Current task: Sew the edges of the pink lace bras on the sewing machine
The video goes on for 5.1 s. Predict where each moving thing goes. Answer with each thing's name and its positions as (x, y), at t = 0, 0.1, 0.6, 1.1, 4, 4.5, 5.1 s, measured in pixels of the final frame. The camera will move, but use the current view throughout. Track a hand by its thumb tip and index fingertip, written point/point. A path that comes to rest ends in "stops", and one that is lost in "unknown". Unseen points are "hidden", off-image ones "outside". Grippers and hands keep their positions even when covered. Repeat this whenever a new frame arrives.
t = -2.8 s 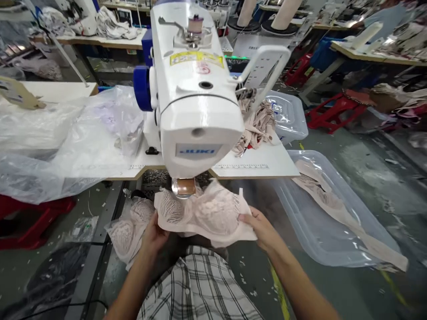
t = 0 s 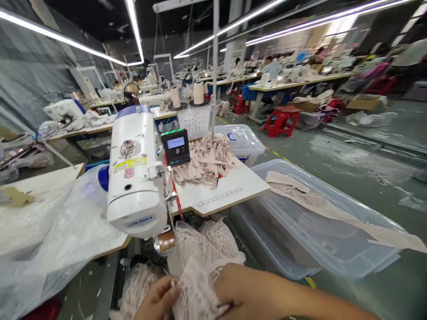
pink lace bra: (197, 289) (207, 296) (180, 276) (173, 270) hidden hidden (186, 263)
left hand: (179, 285)/(180, 293) (188, 281)/(184, 299) (169, 253)/(162, 268) (158, 242)/(156, 248) unknown
right hand: outside/(238, 319) (223, 313)/(235, 305) (177, 246)/(186, 252) (171, 231)/(177, 234) unknown

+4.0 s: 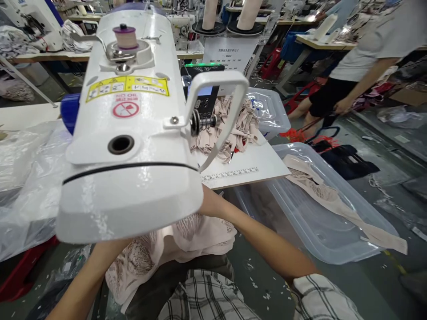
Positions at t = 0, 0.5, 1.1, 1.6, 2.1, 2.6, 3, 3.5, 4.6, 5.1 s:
pink lace bra: hidden hidden (188, 244) (182, 288) (170, 249) (170, 246) (179, 240) (181, 238) (188, 244) (218, 224)
pink lace bra: (127, 278) (127, 278) (127, 278) (127, 278) (127, 278) (127, 278) (127, 278) (127, 278) (122, 275) (146, 290)

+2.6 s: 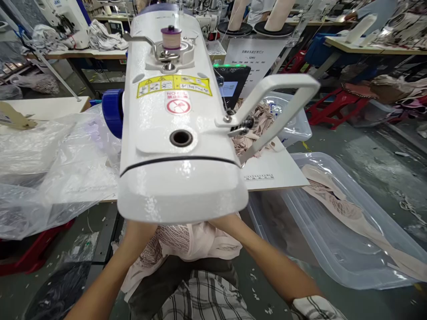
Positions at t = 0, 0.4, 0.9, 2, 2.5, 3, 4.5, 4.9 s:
pink lace bra: (187, 241) (197, 237) (194, 237) (194, 244) (233, 233) stops
pink lace bra: (143, 265) (143, 265) (143, 265) (130, 264) (158, 281) outside (203, 245) (210, 257)
left hand: (158, 201)/(160, 210) (154, 226)/(147, 212) (162, 248)/(162, 232) (117, 266)/(117, 279) unknown
right hand: (185, 207)/(200, 211) (194, 209)/(205, 216) (204, 212)/(208, 219) (201, 236)/(203, 217) unknown

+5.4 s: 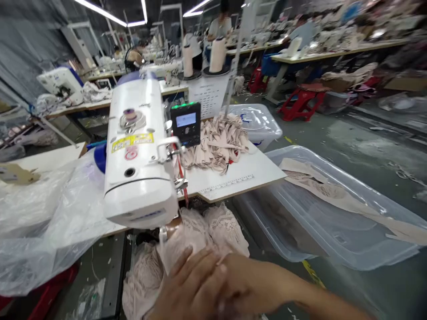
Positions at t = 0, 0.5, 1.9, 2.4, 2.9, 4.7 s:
pink lace bra: (187, 249) (209, 293) (173, 253) (178, 250) (191, 236) (189, 245)
left hand: (220, 309)/(221, 278) (195, 273)/(190, 288) unknown
right hand: (217, 310)/outside (206, 276)/(199, 275) (180, 220)/(184, 217) (201, 218)/(187, 214) (214, 211)/(211, 212) (194, 221)/(208, 229)

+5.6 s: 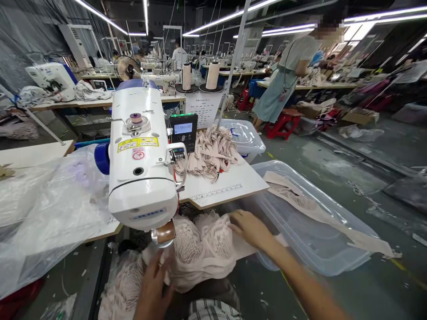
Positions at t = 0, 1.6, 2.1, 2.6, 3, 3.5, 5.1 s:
pink lace bra: (200, 249) (208, 256) stops
pink lace bra: (123, 286) (226, 257) (167, 247) (165, 241) (165, 247) (174, 246) hidden
right hand: (230, 223)/(228, 217) (208, 297)/(196, 248) (172, 232)/(191, 236) (175, 229)/(174, 223) (192, 270)/(196, 282) (209, 257)/(205, 270) unknown

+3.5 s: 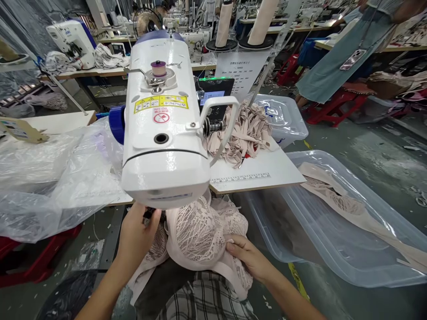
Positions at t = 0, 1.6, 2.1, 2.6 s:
pink lace bra: (195, 235) hidden (179, 228) (191, 221)

